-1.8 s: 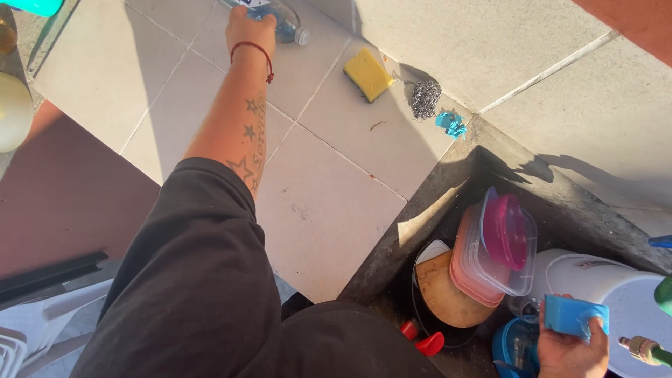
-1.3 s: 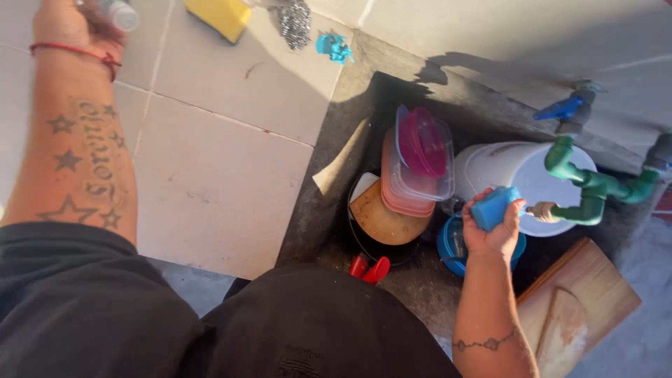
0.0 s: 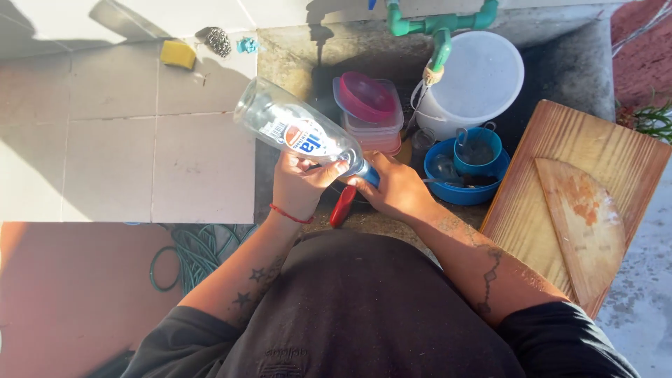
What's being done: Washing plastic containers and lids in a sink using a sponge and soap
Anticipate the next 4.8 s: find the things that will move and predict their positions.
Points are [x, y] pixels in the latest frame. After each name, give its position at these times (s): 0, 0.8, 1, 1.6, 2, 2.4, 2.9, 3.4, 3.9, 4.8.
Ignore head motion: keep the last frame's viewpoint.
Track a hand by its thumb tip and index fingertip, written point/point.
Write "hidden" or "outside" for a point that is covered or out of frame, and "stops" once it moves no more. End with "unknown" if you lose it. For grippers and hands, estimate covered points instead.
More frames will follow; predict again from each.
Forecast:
blue sponge: [368, 176] [399, 184] [395, 182] [402, 180] [396, 168] [397, 161] [406, 140] [430, 94] [431, 99] [428, 130]
clear dish soap bottle: [299, 131] [322, 112] [341, 117] [346, 114] [346, 116] [341, 110] [235, 76] [180, 37] [193, 35] [187, 25]
left hand: [344, 161]/[316, 134] [358, 157]/[332, 124] [374, 161]/[348, 127] [383, 155]/[360, 119] [393, 142]/[364, 106] [385, 137]/[361, 107] [283, 97]/[258, 92] [220, 66]/[197, 65] [218, 56]/[196, 58] [329, 159]/[325, 150]
right hand: [353, 179]/[360, 155] [401, 148]/[388, 145] [401, 147]/[395, 146] [402, 138]/[388, 146] [408, 120]/[384, 135] [411, 111]/[380, 130] [409, 110]/[407, 122] [441, 77]/[432, 79] [421, 94]/[429, 84] [441, 104]/[419, 117]

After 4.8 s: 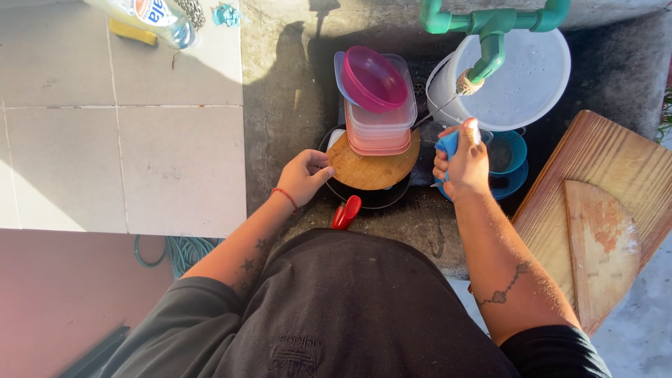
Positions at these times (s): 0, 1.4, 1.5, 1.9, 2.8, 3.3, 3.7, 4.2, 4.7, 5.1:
blue sponge: [452, 150] [469, 181] [483, 191] [517, 231] [481, 226] [423, 146] [407, 144] [419, 148] [392, 183] [410, 153]
round magenta plastic bowl: [374, 79] [392, 111] [404, 129] [420, 135] [398, 131] [412, 162] [427, 169] [411, 163] [411, 172] [405, 172]
left hand: [332, 169]/[327, 157] [360, 127]/[356, 124] [373, 137]/[368, 132] [386, 127]/[385, 131] [391, 166]/[381, 123] [398, 163]/[386, 140] [389, 171]/[387, 129] [391, 186]/[386, 143] [380, 172]/[378, 130] [388, 183]/[384, 141]
right hand: [472, 122]/[442, 133] [455, 179]/[461, 168] [469, 183]/[467, 184] [527, 211]/[497, 214] [452, 230]/[479, 207] [409, 157]/[428, 129] [395, 152]/[408, 136] [416, 126]/[427, 125] [377, 186]/[386, 178] [407, 145]/[415, 143]

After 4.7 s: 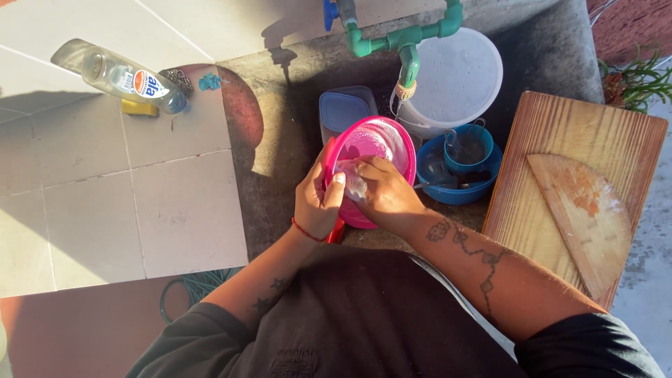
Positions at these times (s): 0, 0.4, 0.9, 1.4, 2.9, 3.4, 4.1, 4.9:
blue sponge: [354, 182] [380, 161] [349, 182] [350, 154] hidden [402, 131] [416, 133] [404, 172]
round magenta plastic bowl: [370, 170] [364, 170] [365, 166] [358, 152] [364, 174] [354, 169] [366, 161] [341, 125]
left hand: [341, 174]/[332, 140] [350, 182]/[337, 147] [329, 167]/[321, 134] [323, 157]/[313, 125] [327, 164]/[326, 137] [332, 172]/[336, 139] [326, 174]/[314, 138] [313, 154]/[307, 143]
right hand: [342, 187]/[348, 178] [375, 155]/[382, 152] [334, 184]/[336, 175] [350, 166]/[356, 163] [379, 167]/[381, 168] [391, 138]/[399, 123] [401, 148]/[413, 136] [405, 160]/[413, 157]

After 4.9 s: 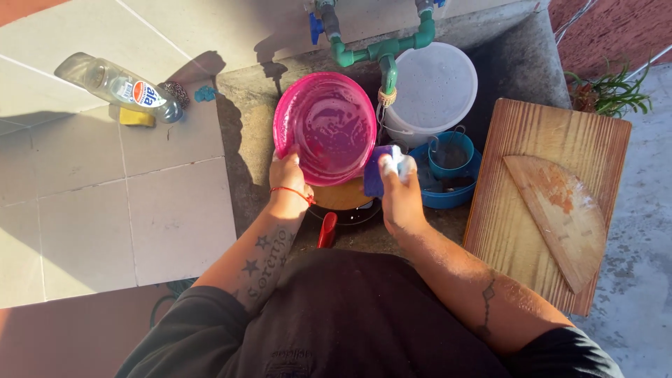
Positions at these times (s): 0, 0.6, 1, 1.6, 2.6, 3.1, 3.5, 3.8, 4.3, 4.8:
blue sponge: [384, 170] [428, 156] [483, 207] [489, 212] [480, 216] [480, 219] [481, 223] [489, 223] [479, 216] [482, 219]
round magenta plastic bowl: [326, 128] [341, 160] [362, 126] [345, 112] [416, 110] [371, 134] [380, 125] [388, 124] [340, 132] [353, 123]
left hand: [298, 155]/[293, 146] [311, 159]/[312, 161] [337, 135]/[331, 132] [314, 117]/[307, 115] [377, 119]/[385, 128] [351, 140]/[343, 119] [355, 145]/[349, 131] [355, 139]/[349, 131] [303, 127]/[317, 107] [319, 103]/[329, 95]
right hand: [385, 158]/[393, 157] [442, 151]/[440, 135] [496, 201]/[494, 200] [490, 204]/[494, 198] [490, 211]/[490, 206] [490, 212]/[491, 203] [493, 215]/[492, 206] [491, 216]/[493, 206] [490, 208]/[483, 204] [493, 214]/[486, 208]

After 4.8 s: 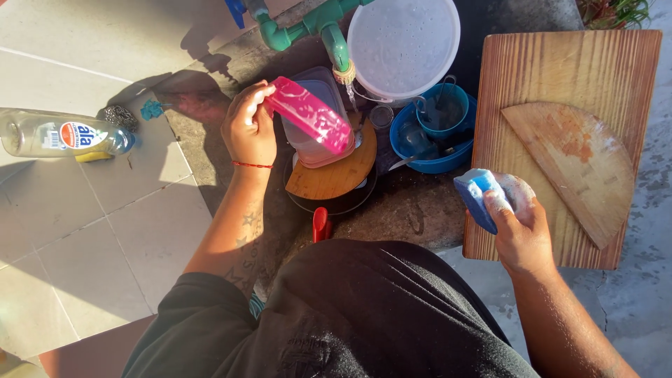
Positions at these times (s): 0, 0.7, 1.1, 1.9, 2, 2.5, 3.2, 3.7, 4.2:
blue sponge: [479, 200] [471, 199] [475, 197] [477, 194] [475, 195] [490, 205] [480, 195] [486, 206] [486, 211]
round magenta plastic bowl: [310, 116] [346, 92] [361, 104] [330, 108] [343, 112] [356, 118] [328, 101] [339, 87] [362, 104]
left hand: [264, 101]/[272, 91] [328, 93]/[306, 69] [353, 94]/[351, 88] [323, 125]/[312, 98] [336, 125]/[330, 95] [378, 109]/[374, 93] [338, 148]/[342, 143] [328, 137]/[327, 141] [347, 147]/[344, 153]
right hand: [490, 193]/[482, 183] [484, 193]/[478, 183] [485, 190]/[477, 180] [477, 184]/[475, 168] [476, 184]/[473, 170] [500, 196]/[499, 182] [482, 186]/[480, 170] [495, 195]/[495, 175] [494, 205]/[493, 189]

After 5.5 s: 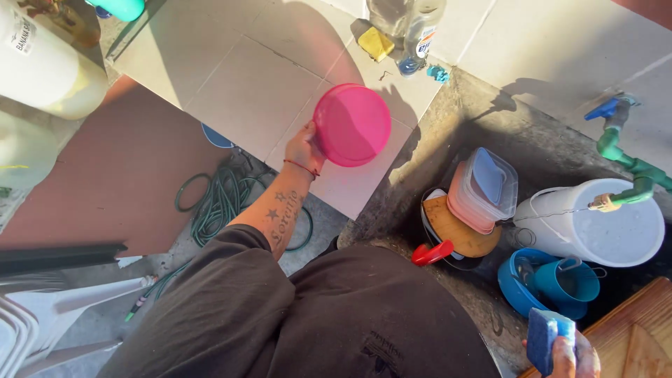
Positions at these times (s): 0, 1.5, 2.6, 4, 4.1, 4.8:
blue sponge: [549, 338] [583, 370] [503, 209] [521, 237] [511, 234] [492, 219]
round magenta plastic bowl: [352, 125] hidden [301, 15] stops
light blue square lid: [487, 176] [489, 172] [511, 208] [528, 203] [532, 203] [540, 215]
left hand: [314, 123]/[319, 117] [484, 181]/[476, 182] [474, 209]/[479, 199] [488, 197]/[494, 190] [490, 198]/[496, 190] [489, 193]/[489, 202]
right hand: [528, 339]/[565, 331] [592, 373]/[589, 360] [491, 222]/[512, 204] [506, 242]/[534, 219] [502, 240]/[523, 222] [482, 229]/[502, 211]

